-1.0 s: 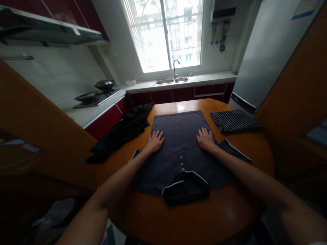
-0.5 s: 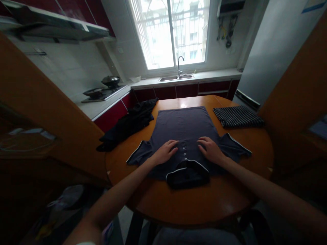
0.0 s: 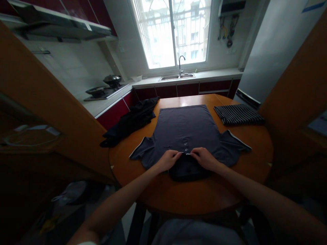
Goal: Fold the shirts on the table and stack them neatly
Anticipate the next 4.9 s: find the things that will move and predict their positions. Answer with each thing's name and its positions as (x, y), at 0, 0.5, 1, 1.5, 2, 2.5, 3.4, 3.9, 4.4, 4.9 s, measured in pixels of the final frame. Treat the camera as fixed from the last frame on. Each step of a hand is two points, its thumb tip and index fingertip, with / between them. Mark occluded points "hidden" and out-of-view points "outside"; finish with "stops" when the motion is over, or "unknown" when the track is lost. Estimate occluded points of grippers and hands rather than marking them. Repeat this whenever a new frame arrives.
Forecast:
left hand: (183, 153)/(178, 162) (182, 153)/(182, 149) (178, 188)/(182, 161) (173, 174)/(180, 173) (167, 182)/(177, 177) (156, 172)/(159, 169) (153, 172)/(155, 173) (177, 149)/(182, 144) (203, 166)/(210, 157) (202, 165)/(209, 157)
right hand: (190, 154)/(189, 158) (193, 154)/(192, 153) (197, 173)/(191, 156) (205, 175)/(197, 172) (209, 181)/(200, 179) (169, 184)/(169, 174) (171, 181)/(170, 181) (188, 153)/(181, 148) (221, 154)/(220, 144) (219, 144)/(224, 137)

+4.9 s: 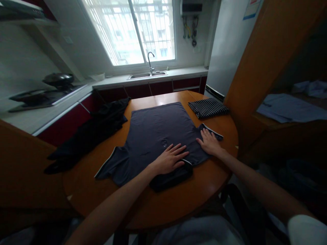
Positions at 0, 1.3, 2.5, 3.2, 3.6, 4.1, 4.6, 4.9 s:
left hand: (184, 164)/(190, 153) (161, 145)/(159, 137) (109, 167)/(104, 171) (128, 145)/(129, 145) (132, 147)/(129, 150) (129, 142)/(129, 147) (128, 149)/(127, 149) (128, 148)/(127, 148)
right hand: (197, 139)/(200, 131) (166, 141)/(165, 134) (163, 142)/(162, 139) (154, 158)/(149, 158) (152, 166)/(147, 166) (140, 164)/(140, 160) (146, 151)/(147, 150) (148, 148)/(147, 144)

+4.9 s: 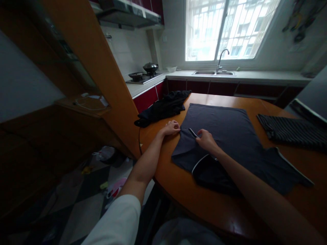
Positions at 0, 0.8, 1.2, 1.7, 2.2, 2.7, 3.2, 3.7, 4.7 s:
left hand: (180, 130)/(179, 130) (186, 127)/(186, 123) (192, 133)/(194, 127) (188, 127)/(189, 122) (183, 124)/(185, 120) (187, 127)/(191, 122) (193, 134)/(195, 127) (192, 132)/(194, 126) (196, 128)/(198, 122)
right hand: (198, 138)/(197, 135) (160, 189)/(158, 173) (164, 180)/(168, 160) (185, 151)/(190, 140) (185, 154)/(192, 144) (187, 152)/(192, 144) (188, 150)/(192, 144) (250, 140)/(245, 139) (270, 134)/(264, 136)

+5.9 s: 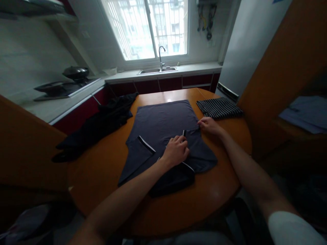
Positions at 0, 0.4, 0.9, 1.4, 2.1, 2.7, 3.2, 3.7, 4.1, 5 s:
left hand: (187, 146)/(187, 147) (187, 144)/(188, 144) (190, 147)/(192, 146) (188, 146)/(190, 147) (193, 150)/(195, 141) (188, 149)/(193, 138) (190, 148)/(194, 139) (152, 121)/(160, 118) (149, 139)/(155, 135) (183, 145)/(185, 147)
right hand: (198, 123)/(198, 126) (197, 129)/(197, 130) (202, 124)/(202, 127) (200, 128)/(201, 129) (202, 128)/(202, 129) (200, 150)/(196, 138) (224, 157)/(218, 144) (217, 164)/(211, 152) (220, 162)/(214, 155) (220, 170)/(212, 165)

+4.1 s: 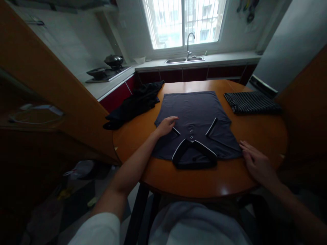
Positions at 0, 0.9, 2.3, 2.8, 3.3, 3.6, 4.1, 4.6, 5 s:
left hand: (174, 122)/(179, 119) (206, 131)/(207, 134) (216, 134)/(219, 126) (217, 134)/(219, 126) (217, 133)/(219, 126) (214, 133)/(217, 125) stops
right hand: (243, 152)/(237, 145) (242, 160)/(234, 154) (229, 119)/(227, 120) (225, 121)/(226, 122) (232, 116)/(229, 117) (219, 118)/(218, 114) (226, 113)/(224, 109) (225, 117)/(223, 110) (223, 119)/(223, 120)

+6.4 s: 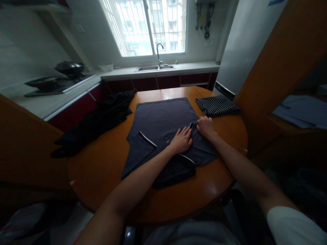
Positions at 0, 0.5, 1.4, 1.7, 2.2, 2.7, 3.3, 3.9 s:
left hand: (192, 139)/(193, 130) (183, 127)/(187, 122) (153, 137)/(150, 130) (155, 136)/(153, 129) (152, 135)/(151, 129) (152, 135)/(151, 129) (148, 136)/(146, 130) (149, 137)/(141, 132)
right hand: (198, 124)/(197, 125) (203, 119)/(202, 119) (187, 129)/(191, 121) (188, 127)/(192, 121) (200, 120)/(199, 120) (195, 124)/(196, 125) (198, 120)/(196, 118) (186, 132)/(190, 122)

